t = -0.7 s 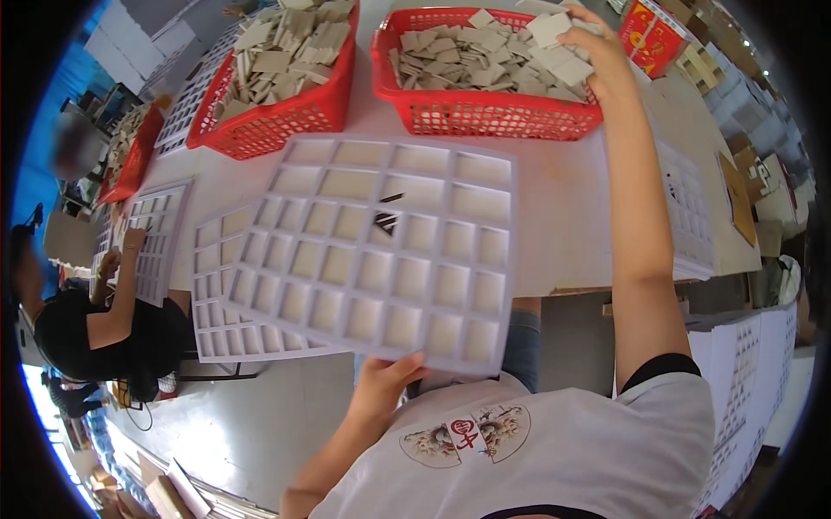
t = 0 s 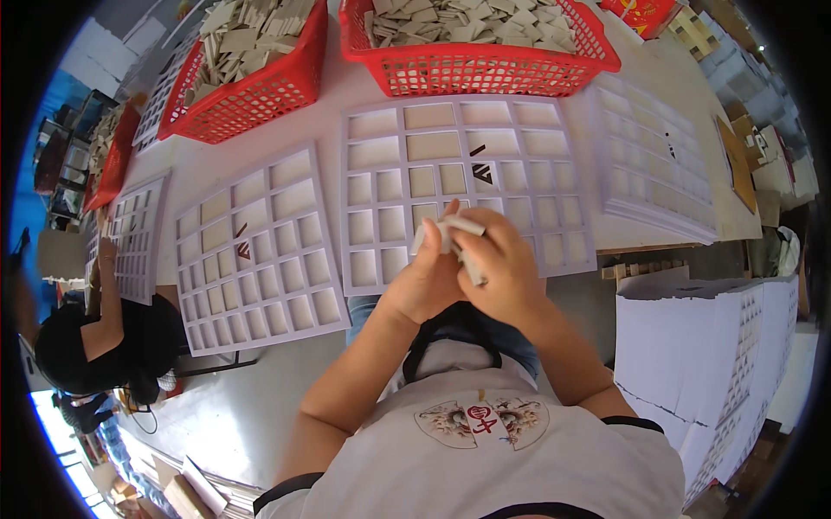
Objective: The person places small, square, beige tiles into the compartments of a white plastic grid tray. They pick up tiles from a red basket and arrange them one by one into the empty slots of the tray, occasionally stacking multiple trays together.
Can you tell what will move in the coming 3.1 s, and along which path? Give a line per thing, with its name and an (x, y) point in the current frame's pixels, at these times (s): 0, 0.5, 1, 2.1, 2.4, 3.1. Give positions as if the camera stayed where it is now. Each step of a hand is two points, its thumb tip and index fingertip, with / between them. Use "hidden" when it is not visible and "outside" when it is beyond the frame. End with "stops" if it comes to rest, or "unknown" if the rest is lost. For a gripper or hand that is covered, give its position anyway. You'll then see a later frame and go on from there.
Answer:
bunch of beige tiles: (451, 243) (420, 182) (418, 201) (302, 211) (389, 338) (386, 319)
square beige tile: hidden (440, 143) (453, 127) (443, 219) (427, 252) (422, 257)
left hand: (421, 219)/(475, 212) (404, 163)/(434, 150) (382, 172)/(410, 158) (285, 198)/(296, 174) (382, 326)/(407, 306) (381, 306)/(400, 285)
right hand: (468, 258)/(455, 223) (422, 198)/(429, 146) (453, 157)/(456, 118) (448, 216)/(446, 191) (432, 251)/(435, 236) (380, 198)/(367, 187)

